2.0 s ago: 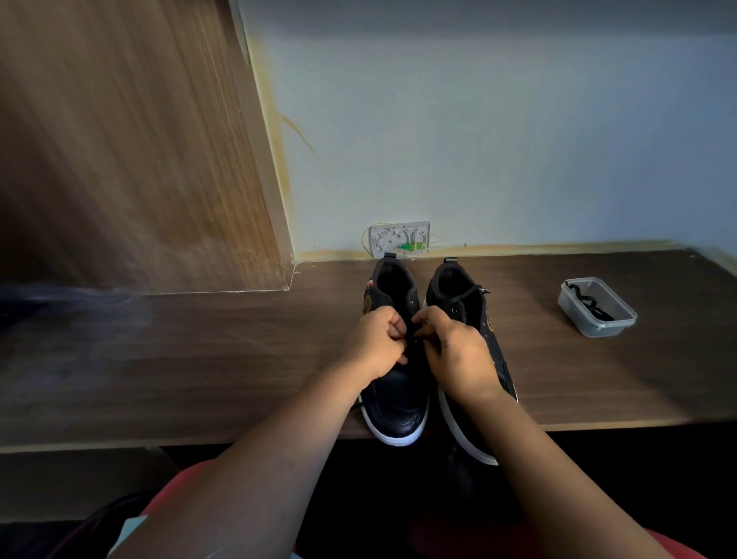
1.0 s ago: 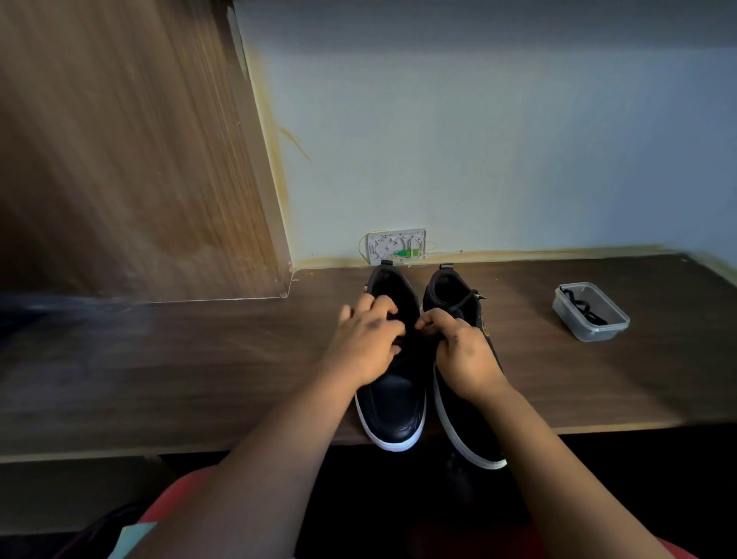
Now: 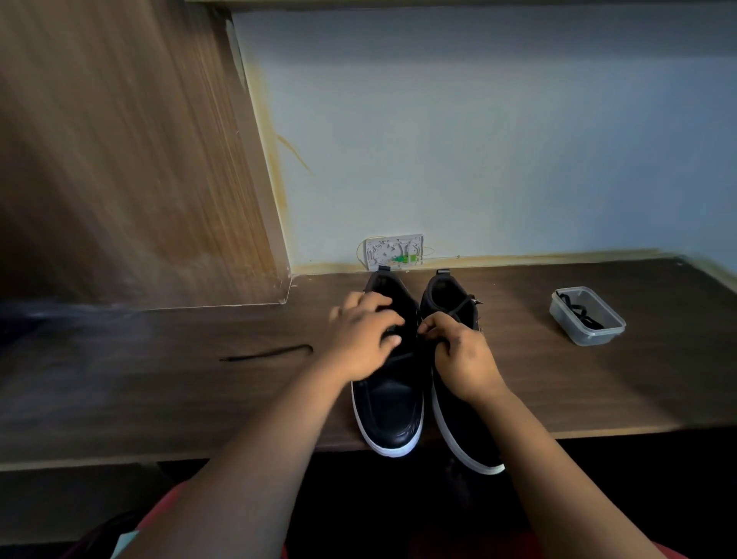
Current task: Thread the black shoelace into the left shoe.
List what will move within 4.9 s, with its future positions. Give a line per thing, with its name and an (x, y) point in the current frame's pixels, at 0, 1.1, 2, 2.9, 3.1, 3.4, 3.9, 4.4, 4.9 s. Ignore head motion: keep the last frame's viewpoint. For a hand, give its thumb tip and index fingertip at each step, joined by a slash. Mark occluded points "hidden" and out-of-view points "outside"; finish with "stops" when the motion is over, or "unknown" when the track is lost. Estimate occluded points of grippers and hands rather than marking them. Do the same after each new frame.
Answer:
black shoelace: (297, 348) (302, 350) (382, 323) (349, 317) (342, 290) (349, 304) (333, 379) (336, 383) (388, 355)
left hand: (397, 331)/(402, 314) (399, 355)/(420, 327) (362, 285)/(378, 280) (313, 252)/(316, 253) (289, 282)/(292, 277) (281, 294)/(284, 287) (378, 318)/(380, 332) (352, 316)/(347, 332) (357, 327)/(354, 340)
right hand: (448, 344)/(423, 333) (422, 358)/(425, 337) (457, 296)/(449, 297) (456, 295)/(450, 290) (448, 310)/(445, 310) (454, 316)/(441, 311) (397, 324)/(398, 323) (371, 337)/(388, 328) (477, 252)/(477, 253)

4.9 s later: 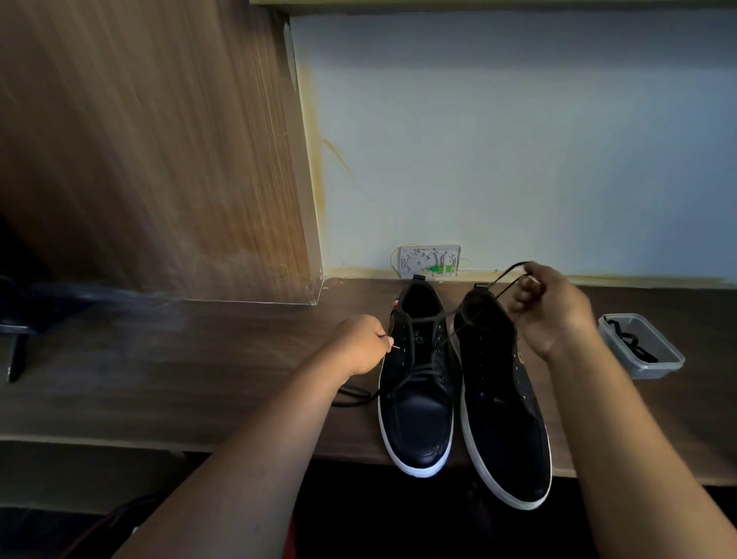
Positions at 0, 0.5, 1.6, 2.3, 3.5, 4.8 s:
black shoelace: (419, 369) (422, 368) (405, 362) (410, 359) (400, 363) (368, 346)
left hand: (389, 336)/(385, 349) (397, 352)/(388, 364) (392, 352)/(384, 357) (398, 353)/(393, 357) (395, 336)/(398, 344) (308, 262)/(313, 267)
right hand: (523, 269)/(524, 270) (476, 308)/(476, 296) (409, 356)/(409, 356) (416, 359)/(412, 345) (422, 349)/(423, 351) (475, 330)/(460, 312)

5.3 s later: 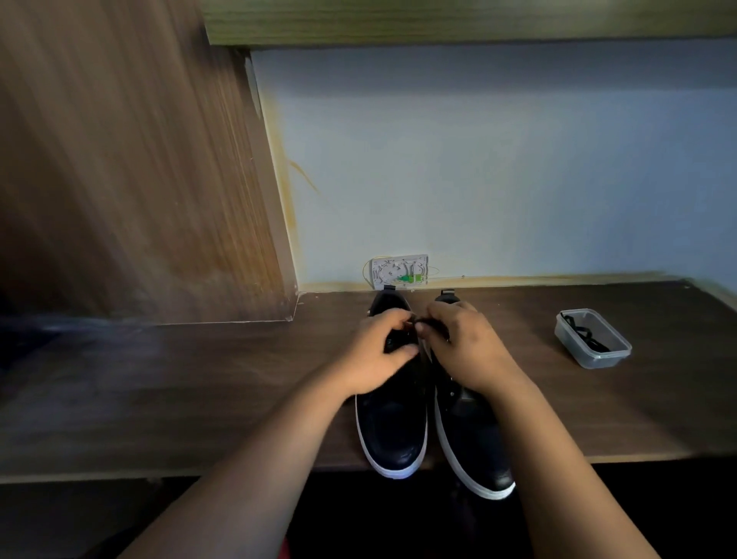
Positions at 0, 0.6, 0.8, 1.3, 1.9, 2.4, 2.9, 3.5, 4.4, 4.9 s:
black shoelace: (412, 323) (378, 359) (374, 353) (379, 364) (372, 356) (370, 354) (393, 373) (398, 373) (379, 352) (353, 386)
left hand: (413, 346)/(415, 322) (329, 312)/(339, 311) (342, 296)/(352, 295) (361, 302)/(369, 299) (357, 290)/(350, 258) (357, 299)/(354, 265) (406, 299)/(429, 273) (378, 366)/(371, 362) (374, 358)/(365, 351) (368, 358)/(369, 353)
right hand: (419, 325)/(420, 335) (462, 284)/(452, 311) (449, 290)/(444, 321) (476, 304)/(456, 296) (460, 308)/(464, 303) (474, 316)/(456, 309) (477, 298)/(484, 282) (474, 283)/(478, 297) (395, 356)/(392, 351) (382, 359)/(375, 357)

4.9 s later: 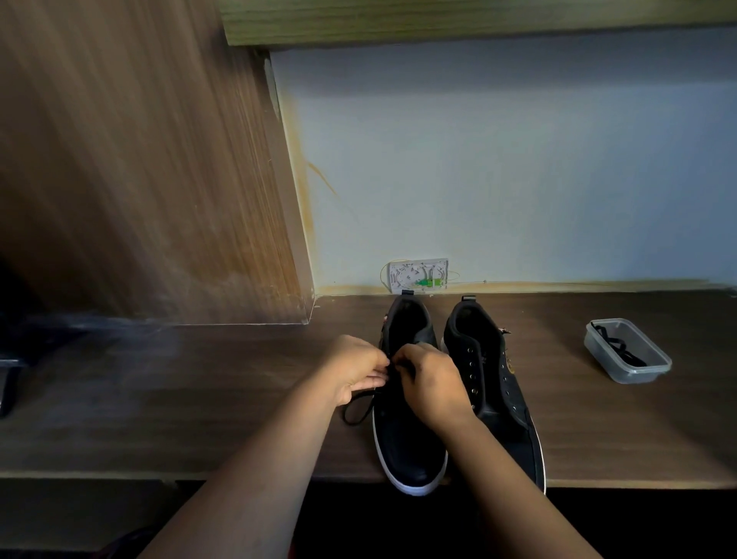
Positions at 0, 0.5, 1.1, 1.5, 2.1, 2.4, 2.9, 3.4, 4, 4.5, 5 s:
black shoelace: (368, 394) (366, 355) (369, 394) (365, 363) (376, 390) (374, 369) (371, 370) (378, 373) (414, 391) (416, 388) (414, 381)
left hand: (385, 366)/(386, 361) (285, 333)/(290, 326) (381, 351)/(376, 353) (274, 346)/(259, 346) (370, 348)/(369, 358) (336, 339)/(327, 352) (332, 359)/(325, 364) (324, 368)/(326, 369) (431, 362)/(429, 367) (420, 370)/(432, 360) (426, 334)/(432, 337)
right hand: (399, 367)/(392, 365) (407, 367)/(400, 360) (410, 365)/(405, 358) (414, 357)/(411, 349) (414, 358)/(410, 349) (423, 358)/(404, 351) (415, 365)/(408, 361) (452, 352)/(427, 347) (481, 361)/(439, 347) stops

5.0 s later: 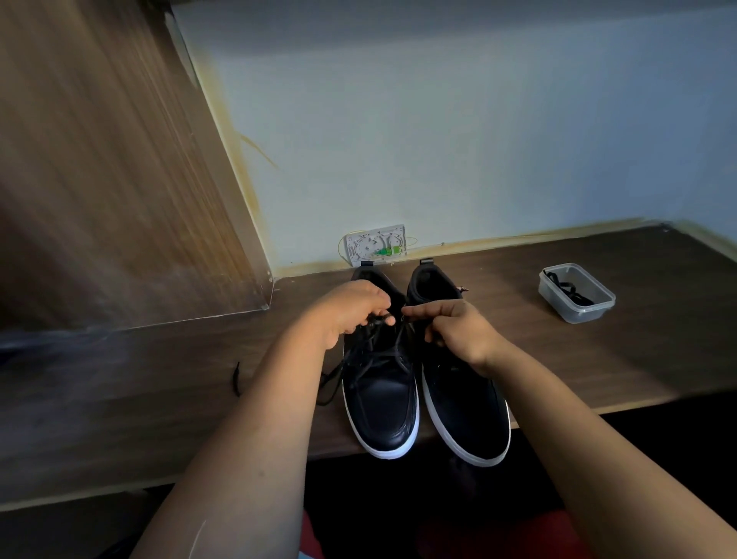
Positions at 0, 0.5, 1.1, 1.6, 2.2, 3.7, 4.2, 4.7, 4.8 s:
black shoelace: (378, 350) (370, 342) (352, 336) (363, 355) (353, 350) stops
left hand: (385, 303)/(391, 305) (347, 304)/(358, 297) (307, 308)/(312, 307) (353, 350)/(343, 345) (339, 340)/(336, 343) (332, 351)/(335, 349) stops
right hand: (440, 327)/(402, 311) (440, 327)/(402, 313) (419, 320)/(400, 312) (415, 317)/(401, 312) (385, 326)/(375, 320) (390, 337)/(397, 348) (383, 342)/(392, 341) (380, 343)/(383, 351) (372, 349)/(382, 352)

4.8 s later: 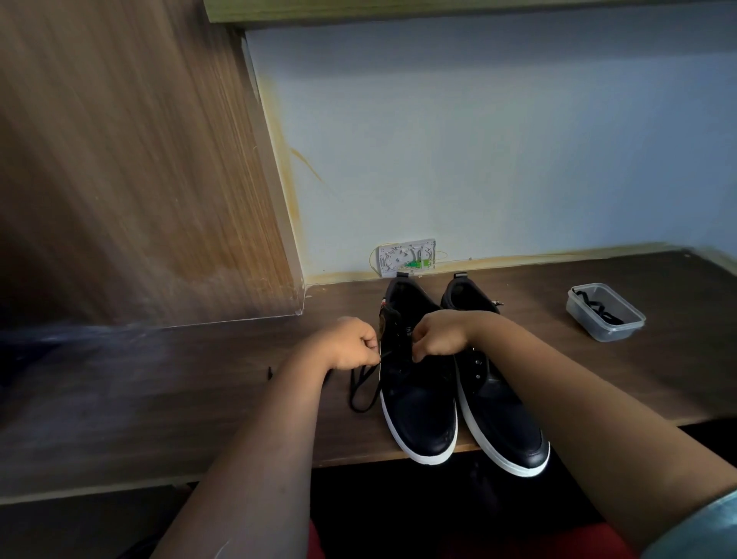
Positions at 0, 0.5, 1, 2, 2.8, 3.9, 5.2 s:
black shoelace: (391, 354) (392, 354) (380, 353) (401, 336) (393, 340) (404, 339) (422, 335)
left hand: (374, 358)/(375, 357) (376, 358)/(378, 358) (356, 348)/(360, 348) (378, 306)/(376, 307) (369, 333)/(366, 335) (407, 311)/(406, 316) (423, 261)/(444, 251)
right hand: (413, 357)/(422, 360) (408, 355)/(421, 357) (438, 321)/(417, 320) (456, 329)/(439, 326) (426, 343)/(429, 344) (434, 333)/(432, 332) (479, 288)/(458, 292)

